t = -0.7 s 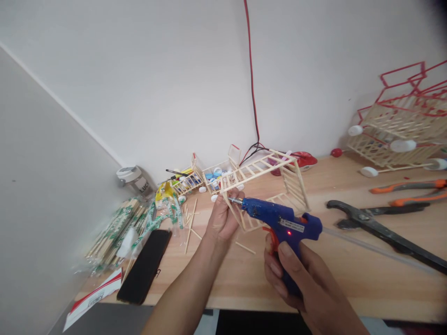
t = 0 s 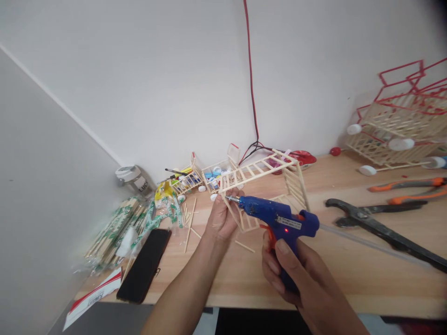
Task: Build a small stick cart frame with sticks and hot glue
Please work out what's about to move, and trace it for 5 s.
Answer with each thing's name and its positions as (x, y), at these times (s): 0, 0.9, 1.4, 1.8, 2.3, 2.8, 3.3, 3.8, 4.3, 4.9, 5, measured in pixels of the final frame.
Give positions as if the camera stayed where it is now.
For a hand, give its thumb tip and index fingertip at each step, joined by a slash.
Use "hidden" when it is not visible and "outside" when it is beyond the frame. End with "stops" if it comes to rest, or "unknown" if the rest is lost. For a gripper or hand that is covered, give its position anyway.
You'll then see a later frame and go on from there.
blue hot glue gun: (281, 221) (301, 211) (345, 220) (391, 230) (373, 241) (368, 242) (372, 251) (367, 250) stops
wooden stick cart frame: (264, 189) (260, 186) (253, 179) (262, 189) (269, 197) (273, 204) (277, 208) stops
left hand: (237, 185)/(229, 195) (234, 189)/(233, 194) (251, 198)/(251, 201) (275, 219)/(276, 222) (282, 226)/(281, 232) (285, 232)/(285, 238) (288, 236)/(288, 245) stops
right hand: (272, 236)/(269, 261) (289, 225)/(287, 243) unknown

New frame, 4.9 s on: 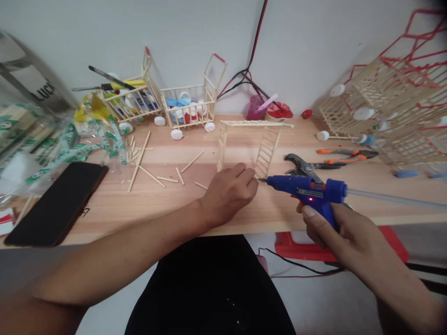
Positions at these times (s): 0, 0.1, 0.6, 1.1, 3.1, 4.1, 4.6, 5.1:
blue hot glue gun: (310, 191) (310, 191) (309, 190) (308, 190) hidden (423, 152) (386, 157) (378, 158)
wooden stick cart frame: (249, 151) (249, 151) (249, 151) (249, 151) (249, 150) (244, 148) (244, 147) (240, 141)
left hand: (250, 179)/(246, 188) (250, 179)/(245, 188) (249, 180)/(245, 189) (250, 180)/(245, 188) (246, 180)/(243, 188) (246, 178)/(245, 187) (246, 176)/(244, 186) (247, 170)/(243, 179)

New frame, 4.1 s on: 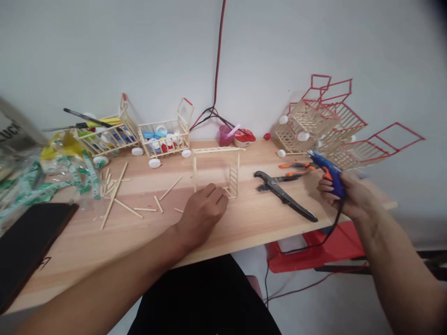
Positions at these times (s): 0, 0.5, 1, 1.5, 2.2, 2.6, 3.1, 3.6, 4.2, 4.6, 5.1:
blue hot glue gun: (330, 170) (318, 172) stops
wooden stick cart frame: (216, 173) (216, 172) (211, 168) stops
left hand: (221, 199)/(221, 208) (220, 198)/(220, 207) (220, 193)/(218, 201) (211, 175)/(213, 180) (205, 165)/(203, 169) (206, 163)/(204, 168) (206, 165)/(205, 169) stops
right hand: (338, 159)/(329, 180) (320, 163)/(316, 173) unknown

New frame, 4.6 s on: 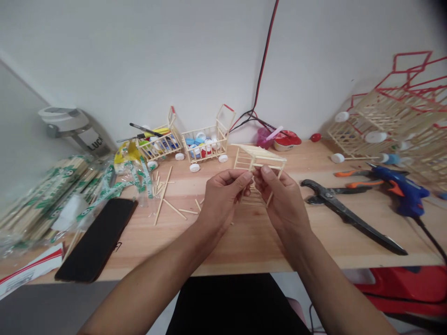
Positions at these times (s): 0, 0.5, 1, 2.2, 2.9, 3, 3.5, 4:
left hand: (257, 173)/(253, 177) (257, 174)/(254, 175) (258, 174)/(253, 179) (249, 167)/(245, 157) (257, 166)/(260, 164) (258, 165)/(259, 164) (256, 165)/(257, 167) (256, 166)/(257, 169)
right hand: (262, 167)/(259, 170) (262, 167)/(258, 171) (262, 167)/(257, 171) (275, 171)/(263, 174) (269, 177)/(255, 176) stops

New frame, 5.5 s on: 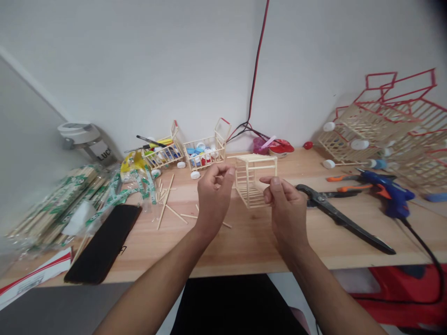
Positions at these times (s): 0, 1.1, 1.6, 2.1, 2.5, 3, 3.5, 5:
wooden stick cart frame: (254, 180) (241, 161) (238, 175) (243, 182) (245, 185) stops
short wooden stick: (226, 224) (226, 224) (226, 224) (226, 224) (226, 224) (226, 224) (231, 224) (260, 199)
left hand: (232, 169)/(235, 172) (243, 179)/(246, 182) (244, 186)/(246, 191) (255, 195)/(252, 201) (258, 198)/(252, 202) (216, 209)/(220, 211) (222, 222)/(225, 225) (260, 200)/(253, 198)
right hand: (273, 178)/(260, 180) (281, 181)/(274, 173) (305, 182)/(296, 176) (309, 184)/(300, 178) (309, 185)/(299, 178) (310, 186)/(300, 179) (310, 186)/(299, 181) (260, 203)/(260, 204)

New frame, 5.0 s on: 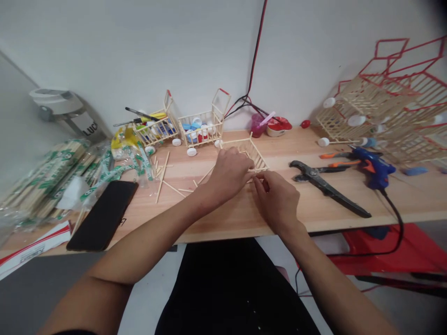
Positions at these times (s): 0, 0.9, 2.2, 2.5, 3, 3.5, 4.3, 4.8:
wooden stick cart frame: (244, 161) (245, 158) (248, 153) stops
short wooden stick: (257, 170) (261, 166) (259, 143) (260, 144) (262, 142) stops
left hand: (256, 174)/(249, 173) (252, 167)/(250, 173) (250, 152)/(250, 157) stops
right hand: (255, 177)/(255, 178) (265, 178)/(263, 180) (259, 163)/(256, 169) stops

